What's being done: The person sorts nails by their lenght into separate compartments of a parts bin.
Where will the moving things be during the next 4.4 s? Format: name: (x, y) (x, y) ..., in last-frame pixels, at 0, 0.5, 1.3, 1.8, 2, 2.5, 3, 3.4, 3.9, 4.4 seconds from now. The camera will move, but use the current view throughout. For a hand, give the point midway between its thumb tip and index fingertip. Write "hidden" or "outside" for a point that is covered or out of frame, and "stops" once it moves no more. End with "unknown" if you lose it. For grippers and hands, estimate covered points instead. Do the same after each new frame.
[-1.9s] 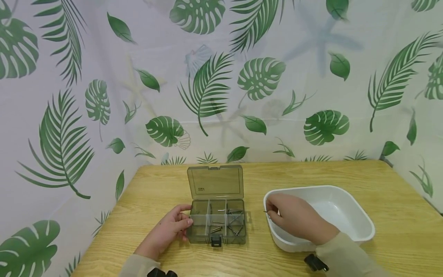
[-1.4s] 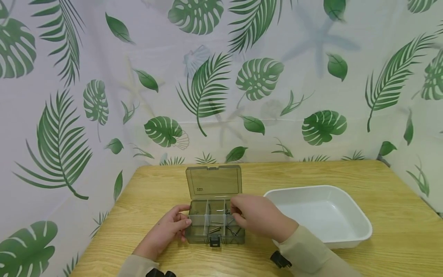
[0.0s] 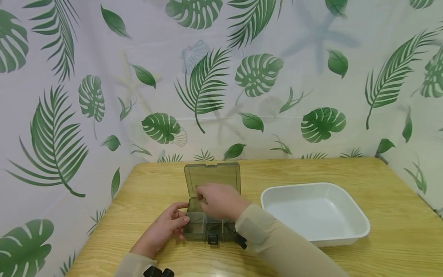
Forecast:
small metal nail: hidden hidden hidden hidden hidden (279, 217) (266, 205) (243, 203) (209, 200) (194, 202)
right hand: (209, 197) (222, 197) (271, 206) (274, 214) (278, 215) (279, 211) (267, 199) (247, 197) (217, 195) (204, 195)

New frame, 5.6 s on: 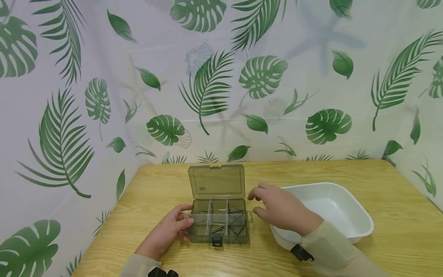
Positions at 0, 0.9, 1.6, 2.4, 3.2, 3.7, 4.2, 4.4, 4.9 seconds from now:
small metal nail: (276, 219) (276, 219) (284, 222) (256, 211) hidden hidden hidden hidden hidden
left hand: (203, 206) (203, 206) (203, 205) (203, 205) (203, 206) (202, 201) (198, 183) (197, 175) (201, 174)
right hand: (255, 200) (279, 214) (287, 216) (258, 204) (204, 217) (224, 199) (249, 177) (249, 171) (242, 174)

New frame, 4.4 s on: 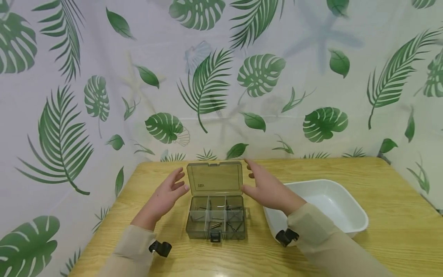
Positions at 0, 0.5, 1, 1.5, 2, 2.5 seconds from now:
translucent gray parts bin with hinged lid: (216, 205) (216, 206) (216, 215) stops
left hand: (196, 172) (200, 171) (214, 211) (221, 215) (224, 213) (223, 211)
right hand: (247, 168) (241, 171) (234, 210) (230, 214) (227, 212) (226, 208)

